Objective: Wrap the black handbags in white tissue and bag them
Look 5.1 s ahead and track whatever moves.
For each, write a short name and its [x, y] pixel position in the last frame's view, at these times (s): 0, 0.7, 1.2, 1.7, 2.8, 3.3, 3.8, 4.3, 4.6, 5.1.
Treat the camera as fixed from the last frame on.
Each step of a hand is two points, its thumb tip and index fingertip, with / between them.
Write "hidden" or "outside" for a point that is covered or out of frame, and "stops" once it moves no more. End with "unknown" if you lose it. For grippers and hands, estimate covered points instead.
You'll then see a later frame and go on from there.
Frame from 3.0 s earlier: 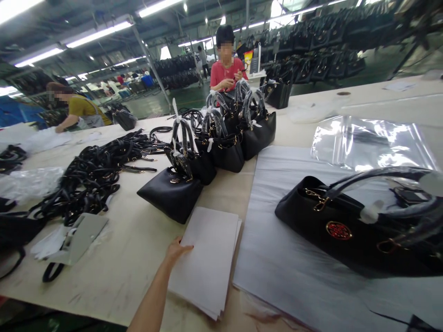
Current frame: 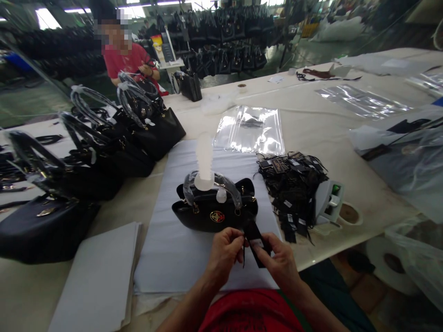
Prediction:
black hang tag with string: [255, 243] [255, 245] [234, 249] [228, 259] [226, 275] [212, 248] [203, 232] [196, 230] [203, 233] [195, 245]
left hand: [247, 237]/[245, 239] [240, 244]/[238, 244] [235, 247]/[232, 247] [227, 252]/[227, 253] [219, 243]/[217, 245] [189, 213]/[195, 205] [192, 203]/[199, 206] [195, 206]/[196, 208] [184, 216]/[183, 222] [176, 230]/[172, 235]
right hand: [253, 244]/[253, 246] [255, 247]/[256, 250] [248, 254]/[242, 242] [231, 255]/[230, 258] [228, 248]/[233, 253] [217, 226]/[220, 229] [208, 210]/[211, 211] [196, 213]/[200, 212] [200, 215]/[204, 219] [196, 232]/[198, 230]

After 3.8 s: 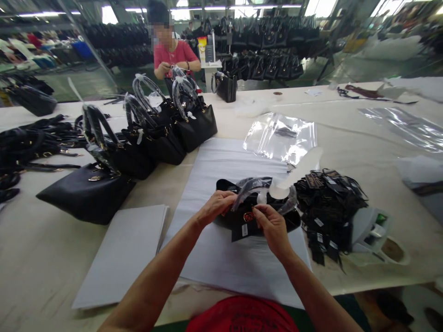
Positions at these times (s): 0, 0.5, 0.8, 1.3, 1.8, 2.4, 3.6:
black hang tag with string: [245, 230] [237, 225] [242, 230] [235, 240] [236, 232] [246, 225] [242, 210]
left hand: [238, 199]/[242, 203] [237, 202]/[238, 205] [226, 209]/[224, 215] [221, 221]/[215, 225] [219, 236]/[213, 231] [236, 240]/[230, 231] [233, 240]/[237, 221]
right hand: [254, 209]/[253, 211] [243, 209]/[243, 210] [239, 212]/[240, 216] [234, 228]/[233, 227] [235, 237]/[233, 234] [242, 230]/[243, 224] [235, 226]/[232, 220]

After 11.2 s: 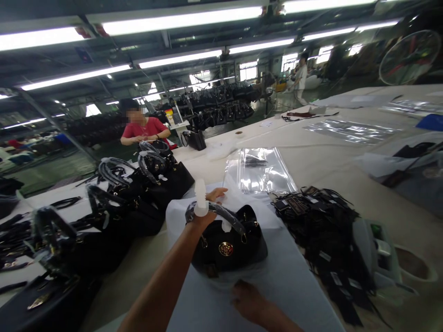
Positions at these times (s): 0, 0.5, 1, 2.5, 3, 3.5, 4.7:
large white tissue sheet: [232, 277] [248, 250] [240, 295] hidden hidden [255, 284] [238, 288]
right hand: [237, 301]/[233, 297] [233, 206]/[226, 197] [243, 222]/[241, 212] [436, 290]/[420, 268] [442, 290]/outside outside outside

